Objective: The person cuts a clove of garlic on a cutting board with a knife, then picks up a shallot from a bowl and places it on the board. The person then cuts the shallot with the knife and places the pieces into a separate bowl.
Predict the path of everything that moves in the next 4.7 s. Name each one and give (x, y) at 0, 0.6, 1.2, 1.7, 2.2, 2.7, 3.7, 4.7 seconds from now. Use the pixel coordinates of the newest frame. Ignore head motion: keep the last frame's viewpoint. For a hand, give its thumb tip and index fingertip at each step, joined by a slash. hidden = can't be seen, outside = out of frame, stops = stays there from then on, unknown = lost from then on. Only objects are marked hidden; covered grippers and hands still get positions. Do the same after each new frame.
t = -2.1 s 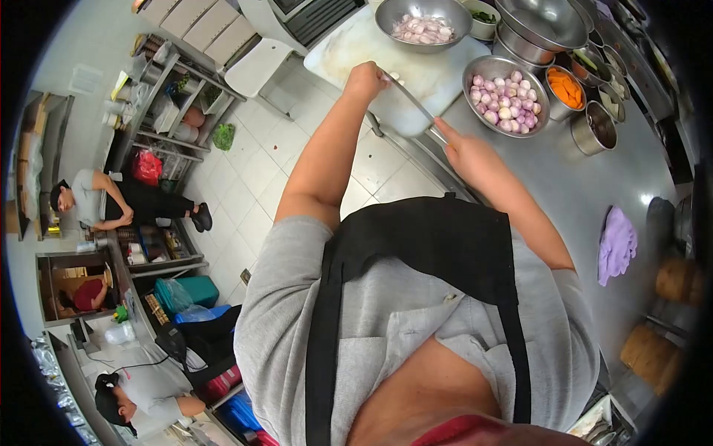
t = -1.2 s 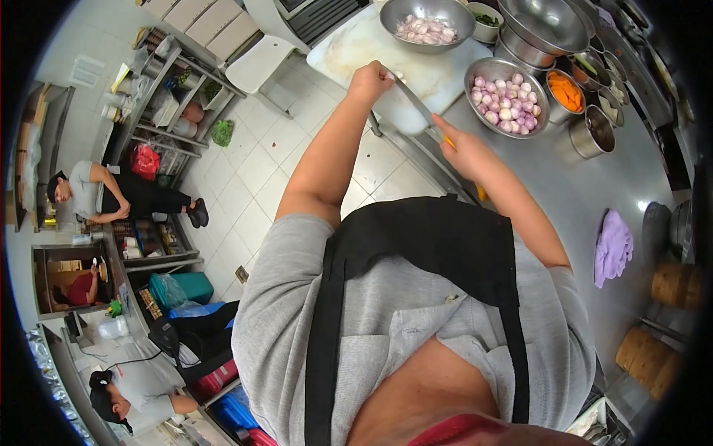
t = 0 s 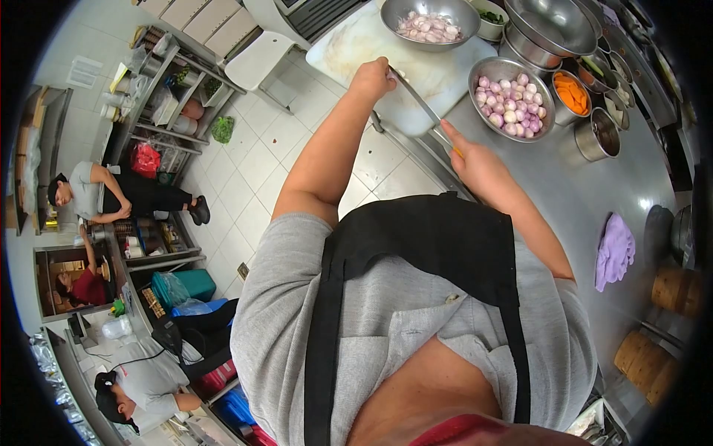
right hand: (455, 152)/(447, 118) (453, 151)/(446, 116) (454, 152)/(446, 116) (455, 151)/(444, 118) (443, 137)/(432, 106) (455, 150)/(446, 116) (461, 146)/(454, 113) (448, 142)/(439, 110)

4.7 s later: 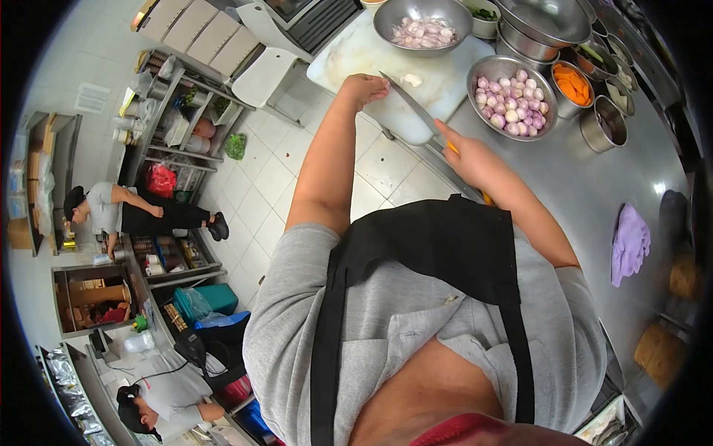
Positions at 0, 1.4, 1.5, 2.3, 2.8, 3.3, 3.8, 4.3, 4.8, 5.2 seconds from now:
chef's knife with yellow handle: (432, 125) (427, 122) (432, 127) (424, 119) (439, 135) (425, 122) (447, 127) (437, 143) (426, 139) (426, 141)
left hand: (386, 80)/(385, 80) (385, 79)/(383, 80) (386, 78)/(384, 79) (386, 77)/(383, 81) (386, 78)/(383, 81) (385, 79)/(384, 81) (380, 84)/(380, 85) (390, 90)/(373, 93) (387, 94)/(361, 90) (386, 93)/(361, 92)
right hand: (450, 149)/(439, 117) (441, 141)/(430, 111) (450, 149)/(437, 117) (439, 139)/(428, 109) (459, 161)/(448, 129) (441, 142)/(429, 111) (461, 144)/(452, 114) (456, 152)/(447, 134) (440, 142)/(432, 126) (440, 147)/(430, 129)

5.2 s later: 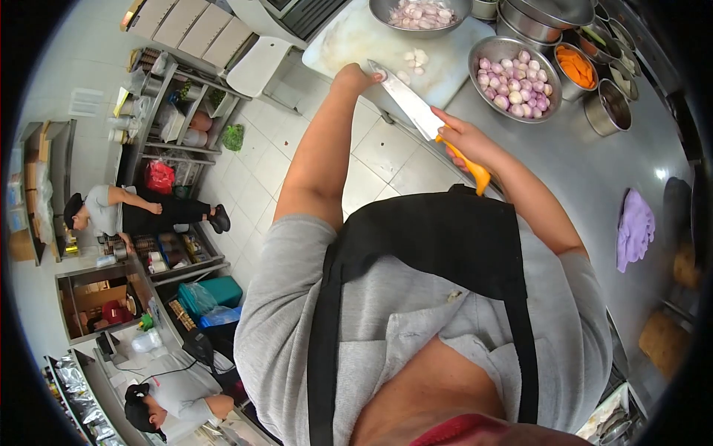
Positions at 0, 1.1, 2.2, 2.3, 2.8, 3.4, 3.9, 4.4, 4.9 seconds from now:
chef's knife with yellow handle: (428, 124) (429, 122) (443, 119) (436, 120) (426, 123) (414, 118) (446, 121) (441, 113) (435, 122)
left hand: (384, 76)/(359, 76) (385, 74)/(355, 72) (384, 72)/(354, 73) (385, 71)/(355, 75) (385, 73)/(353, 78) (383, 72)/(353, 69) (382, 73)/(362, 69) (376, 62)/(367, 55) (389, 79)/(363, 75)
right hand: (443, 129)/(432, 112) (442, 124)/(435, 108) (459, 127)/(453, 108) (449, 125)/(444, 108) (439, 127)/(434, 111) (424, 121)/(419, 105) (460, 128)/(452, 107) (451, 120)/(446, 100) (448, 126)/(441, 110)

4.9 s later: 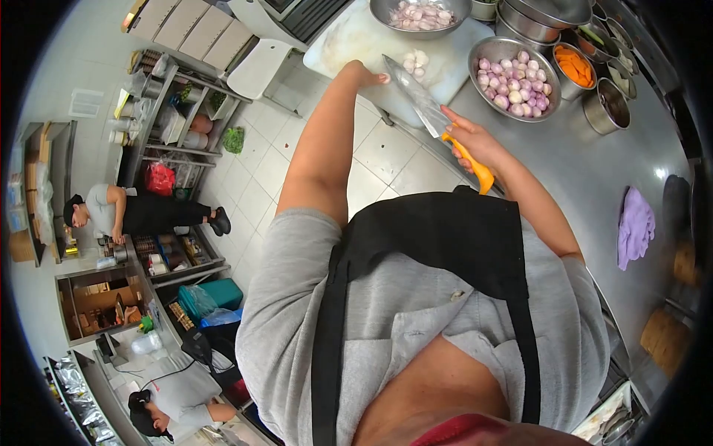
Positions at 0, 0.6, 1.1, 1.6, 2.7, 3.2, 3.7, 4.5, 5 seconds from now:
chef's knife with yellow handle: (436, 122) (435, 120) (425, 118) (421, 113) (430, 87) (443, 101) (461, 119) (412, 118) (469, 67)
pale peeled garlic clove: (384, 79) (384, 79) (384, 79) (382, 80) (398, 71) hidden hidden hidden hidden
pile of pale garlic slices: (416, 62) (416, 62) (416, 62) (416, 62) (416, 62) (414, 61) (415, 61) (388, 62) outside
left hand: (390, 80)/(364, 76) (388, 79)/(363, 74) (391, 80)/(363, 76) (388, 80)/(363, 78) (395, 68)/(387, 67) (397, 84)/(422, 72) (404, 61)/(393, 46) (391, 53)/(382, 45) outside
right hand: (449, 125)/(442, 110) (449, 124)/(443, 109) (437, 119)/(431, 104) (430, 117)/(425, 99) (454, 119)/(440, 91) (471, 133)/(455, 111) (473, 136)/(474, 111) (427, 133)/(422, 108) (486, 92)/(480, 58)

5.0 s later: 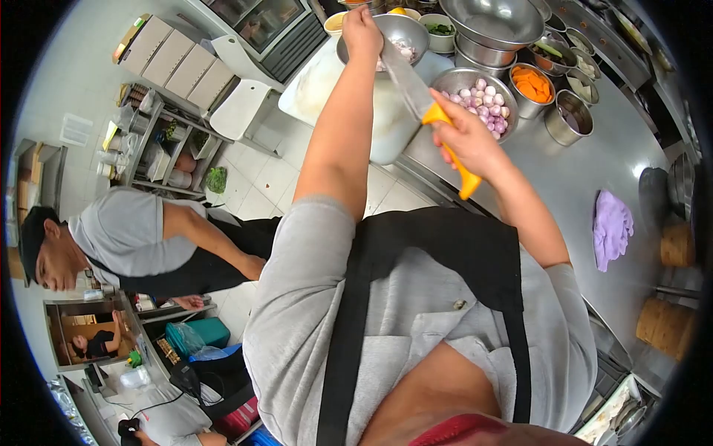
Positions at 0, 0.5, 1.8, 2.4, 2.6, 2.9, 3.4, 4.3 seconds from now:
chef's knife with yellow handle: (421, 103) (469, 117) (548, 135) (494, 131) (434, 138) (404, 149) (398, 143) (401, 149)
pile of pale garlic slices: (377, 39) (389, 52) hidden hidden hidden hidden hidden hidden
peeled purple shallot: hidden hidden (476, 94) (411, 81) (364, 102) (355, 115) stops
left hand: (366, 9)/(362, 6) (371, 26)/(364, 16) (479, 102)/(476, 91) (405, 81)/(414, 69) (368, 97)/(366, 86) (358, 116)/(349, 109) stops
right hand: (437, 125)/(432, 93) (482, 140)/(479, 106) (551, 167)/(560, 137) (497, 160)/(492, 137) (447, 163)/(444, 142) (420, 165)/(407, 135) (420, 165)/(406, 137) (426, 172)/(409, 142)

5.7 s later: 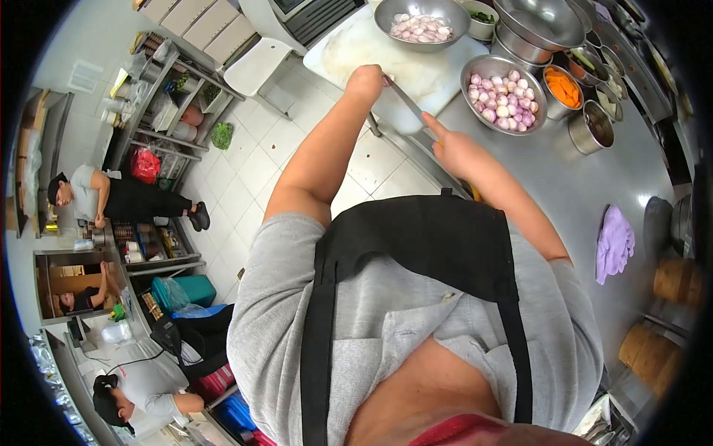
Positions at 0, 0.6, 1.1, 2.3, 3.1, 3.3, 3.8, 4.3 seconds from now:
chef's knife with yellow handle: (421, 117) (429, 126) (427, 122) (420, 121) (444, 133) (443, 132) (428, 126) (431, 126)
right hand: (439, 142)/(427, 109) (448, 158)/(438, 121) (449, 152)/(438, 116) (436, 145)/(425, 112) (464, 163)/(455, 125) (462, 162)/(454, 126) (447, 152)/(438, 120) (453, 156)/(442, 121)

